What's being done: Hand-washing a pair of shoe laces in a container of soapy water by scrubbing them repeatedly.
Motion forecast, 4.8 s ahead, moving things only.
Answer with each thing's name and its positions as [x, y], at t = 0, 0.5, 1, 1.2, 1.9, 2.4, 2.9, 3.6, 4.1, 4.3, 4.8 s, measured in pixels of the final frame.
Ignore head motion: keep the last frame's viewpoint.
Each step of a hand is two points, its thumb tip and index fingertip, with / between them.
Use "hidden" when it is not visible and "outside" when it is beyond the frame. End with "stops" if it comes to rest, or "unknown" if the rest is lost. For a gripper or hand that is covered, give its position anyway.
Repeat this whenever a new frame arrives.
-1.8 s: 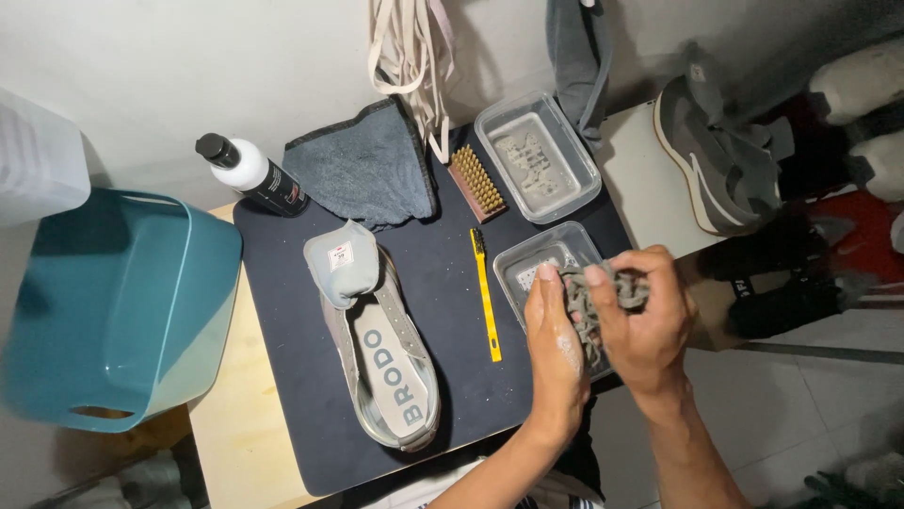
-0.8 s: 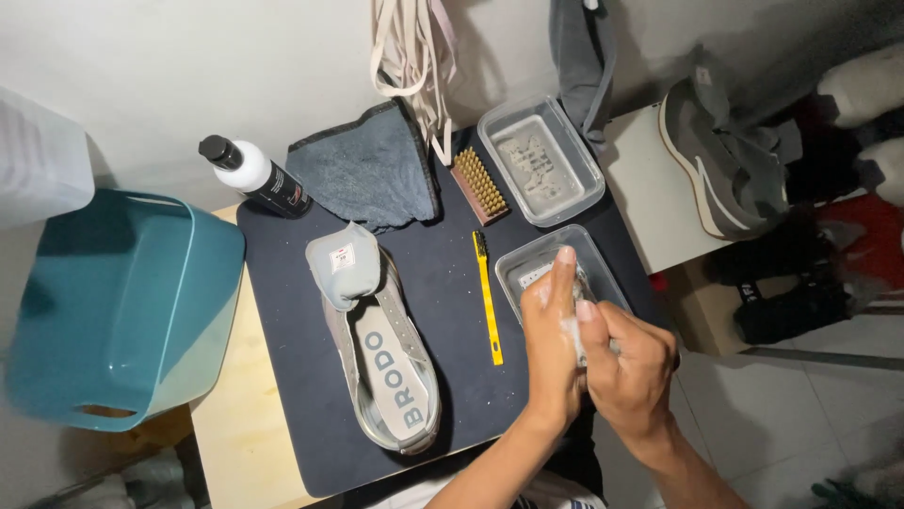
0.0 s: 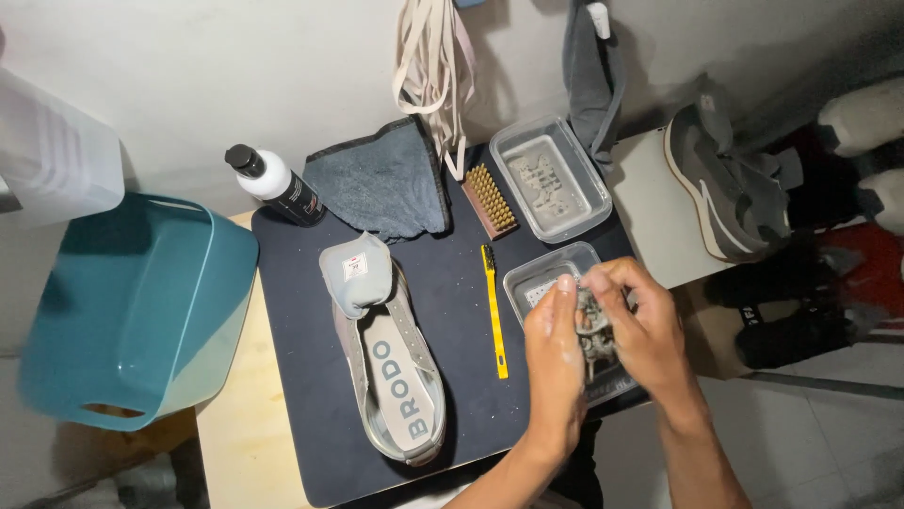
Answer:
bunch of gray shoelaces: [593, 328] [595, 307] [623, 300] [599, 325] [594, 346] [591, 330] [597, 344] [586, 332] [597, 323] [620, 344] [602, 334]
left hand: [565, 277]/[575, 325] [545, 279]/[577, 270] [545, 288]/[606, 276] [546, 286]/[575, 311] [566, 295]/[585, 348] [577, 281]/[564, 328] [591, 299]/[579, 344] [546, 271]/[577, 308] [578, 286]/[571, 331] [603, 309]/[596, 354] [587, 294]/[589, 338]
right hand: [594, 280]/[586, 292] [574, 330]/[578, 301] [630, 310]/[639, 254] [585, 309]/[604, 302] [617, 309]/[618, 353] [605, 334]/[623, 383] [598, 332]/[619, 390] [602, 299]/[603, 319] [617, 325]/[617, 372] [643, 269]/[642, 322] [622, 292]/[621, 342]

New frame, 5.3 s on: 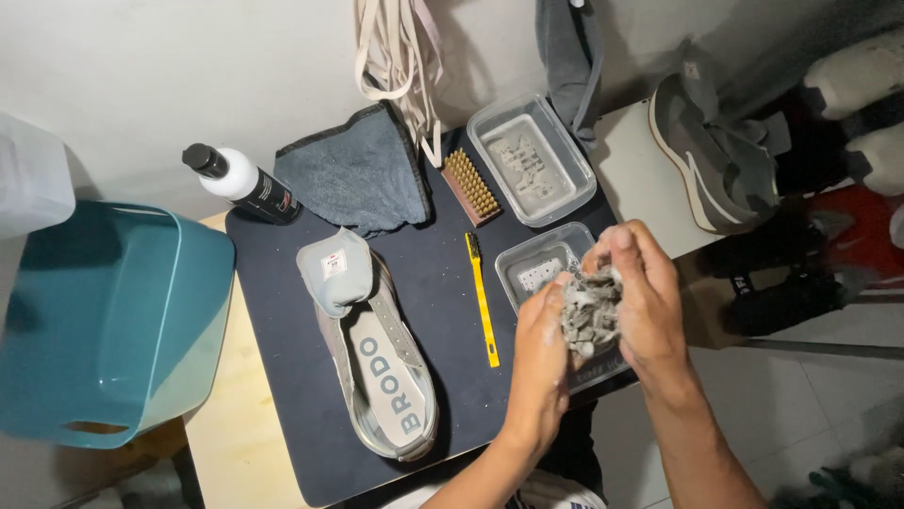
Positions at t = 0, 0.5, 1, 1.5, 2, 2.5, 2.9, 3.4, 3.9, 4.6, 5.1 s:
bunch of gray shoelaces: [590, 308] [574, 296] [592, 291] [606, 307] [569, 315] [592, 312] [587, 300] [570, 300] [591, 311] [586, 306] [655, 294]
left hand: [560, 285]/[587, 280] [541, 272]/[572, 266] [555, 263]/[551, 311] [593, 280]/[593, 341] [583, 274]/[592, 328] [562, 286]/[601, 281] [515, 272]/[573, 261] [534, 272]/[551, 260] [554, 271]/[588, 261] [541, 270]/[582, 280] [566, 286]/[594, 288]
right hand: [619, 231]/[600, 262] [589, 296]/[572, 250] [618, 285]/[615, 273] [624, 253]/[626, 300] [603, 250]/[616, 308] [625, 243]/[588, 276] [614, 236]/[612, 235] [558, 325]/[554, 289] [626, 304]/[617, 291] [620, 292]/[626, 244] [729, 272]/[739, 232]

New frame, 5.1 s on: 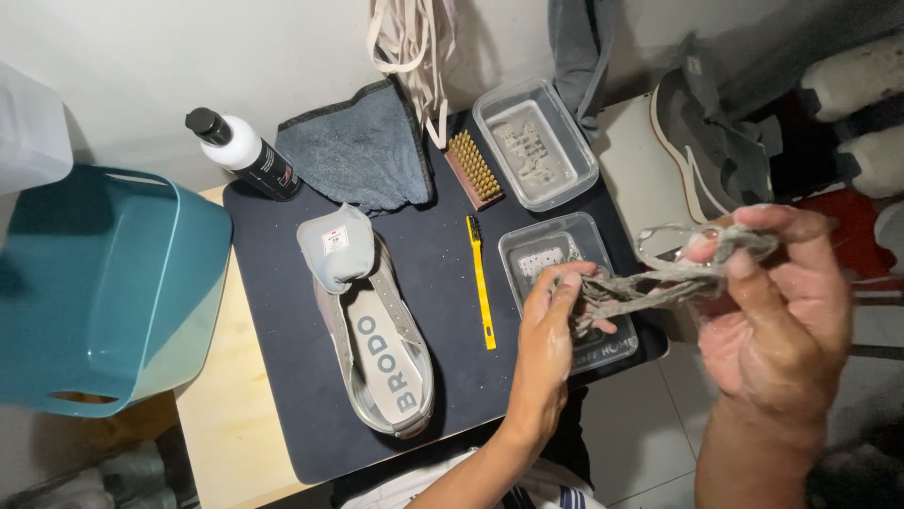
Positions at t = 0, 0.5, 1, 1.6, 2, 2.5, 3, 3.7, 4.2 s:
bunch of gray shoelaces: [661, 280] [650, 261] [600, 293] [627, 300] [601, 283] [615, 315] [611, 301] [617, 286] [689, 297]
left hand: [573, 270]/[600, 275] [606, 271]/[623, 283] [576, 224]/[592, 228] [564, 262]/[623, 268] [570, 265]/[570, 254] [607, 279]/[603, 327] [599, 283]/[586, 331] [550, 273]/[566, 271] [563, 278]/[587, 263]
right hand: [736, 258]/[747, 220] [685, 243]/[676, 223] [590, 319]/[590, 294] [663, 310]/[653, 281] [593, 277]/[616, 242] [639, 258]/[627, 306] [641, 226]/[642, 285] [666, 279]/[661, 264] [787, 262]/[752, 253]

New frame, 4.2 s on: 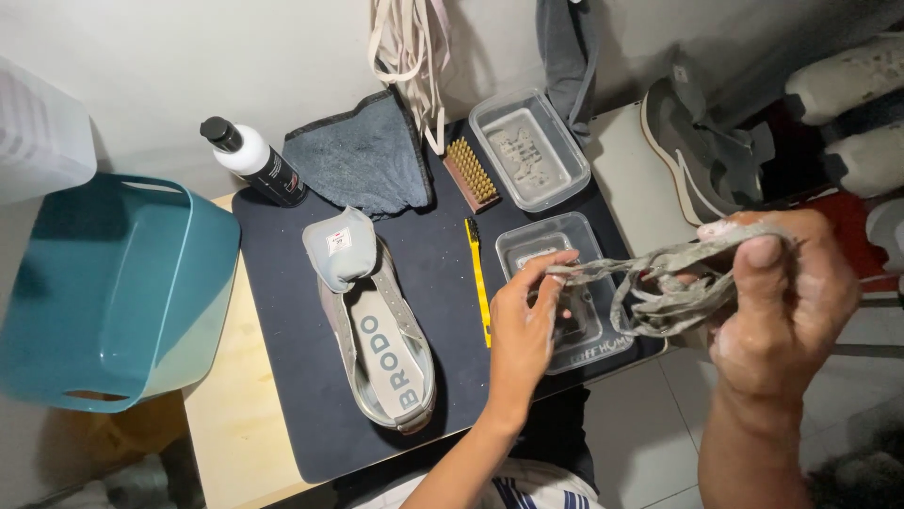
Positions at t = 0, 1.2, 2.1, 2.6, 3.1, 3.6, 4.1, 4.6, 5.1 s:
bunch of gray shoelaces: [675, 283] [629, 302] [774, 301] [795, 270] [747, 264] [681, 281] [654, 299] [627, 317] [642, 295]
left hand: [557, 269]/[579, 256] [389, 135]/[500, 105] [572, 238]/[593, 201] [715, 164]/[723, 158] [776, 260]/[708, 143] [897, 27]/[838, 120] [893, 55]/[773, 118] outside/[760, 46] [712, 85]/[741, 104]
right hand: [761, 242]/[732, 238] [641, 305]/[625, 292] outside/[812, 209] [835, 175]/[803, 152] [749, 208]/[737, 186] [652, 274]/[661, 285] [581, 319]/[579, 321] [691, 291]/[643, 311] outside/[861, 278]

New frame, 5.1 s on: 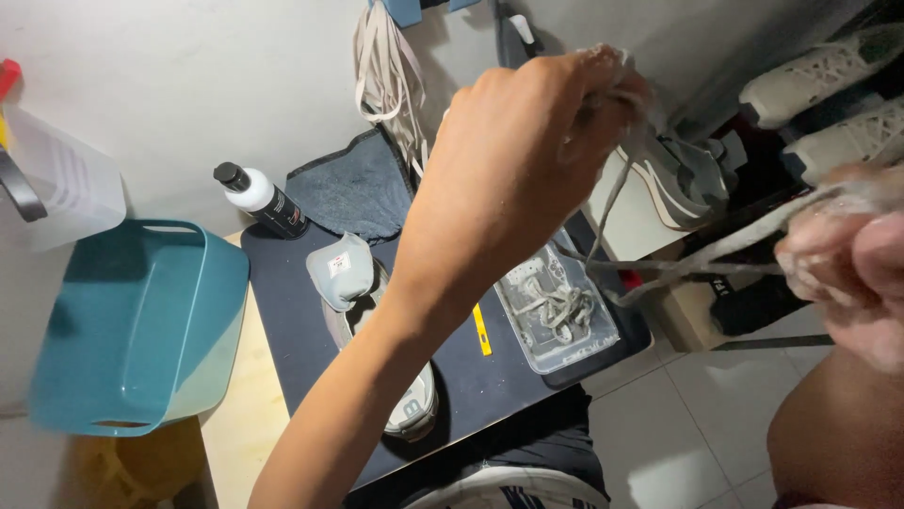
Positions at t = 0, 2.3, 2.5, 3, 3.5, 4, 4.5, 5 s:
bunch of gray shoelaces: [600, 283] [611, 256] [598, 284] [610, 273] [622, 260] [634, 248] [580, 280] [592, 337]
left hand: [611, 106]/[643, 118] [567, 160]/[523, 215] [644, 145]/[594, 203] [747, 194]/[743, 237] [732, 201]/[687, 190] [593, 296]/[599, 314] [524, 269]/[565, 294] [559, 270]/[568, 305]
right hand: [864, 240]/[789, 254] [813, 243]/[811, 224] [682, 271]/[681, 268] [609, 273]/[605, 251] [712, 249]/[648, 221] [691, 187]/[662, 209] [712, 236]/[667, 280] [552, 347]/[577, 357]

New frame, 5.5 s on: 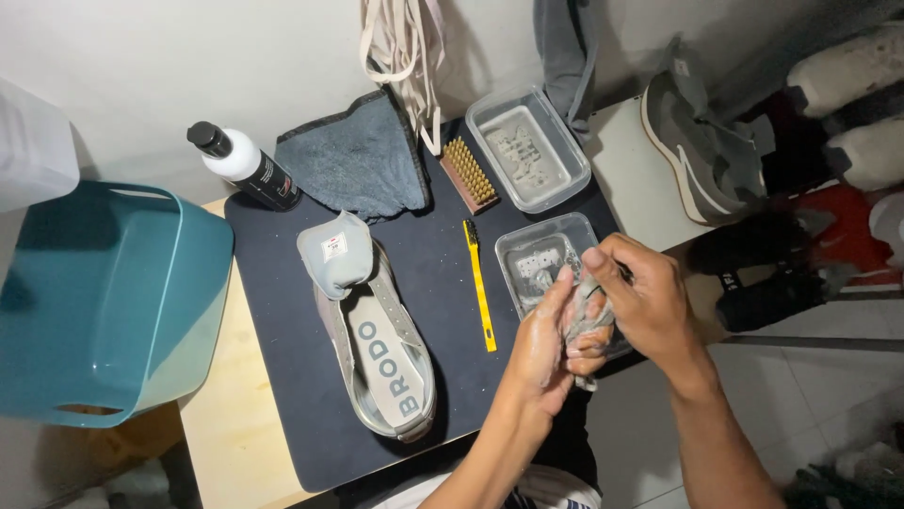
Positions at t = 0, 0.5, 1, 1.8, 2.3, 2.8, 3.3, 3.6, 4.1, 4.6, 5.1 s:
bunch of gray shoelaces: [583, 318] [564, 320] [555, 310] [595, 290] [581, 321] [570, 320] [584, 293] [562, 294] [564, 310] [569, 312] [576, 308]
left hand: [564, 263]/[595, 310] [548, 263]/[557, 307] [557, 263]/[556, 311] [569, 288]/[582, 320] [571, 287]/[584, 322] [572, 299]/[567, 326] [558, 281]/[562, 326] [554, 274]/[558, 318] [559, 278]/[561, 322] [548, 276]/[559, 320] [574, 304]/[572, 312]
right hand: [589, 248]/[582, 277] [594, 245]/[613, 292] [573, 252]/[581, 287] [608, 199]/[622, 253] [565, 249]/[601, 295] [549, 263]/[588, 309] [598, 196]/[616, 255] [549, 302]/[573, 347] [559, 231]/[599, 285] [550, 229]/[595, 274] [565, 245]/[608, 292]

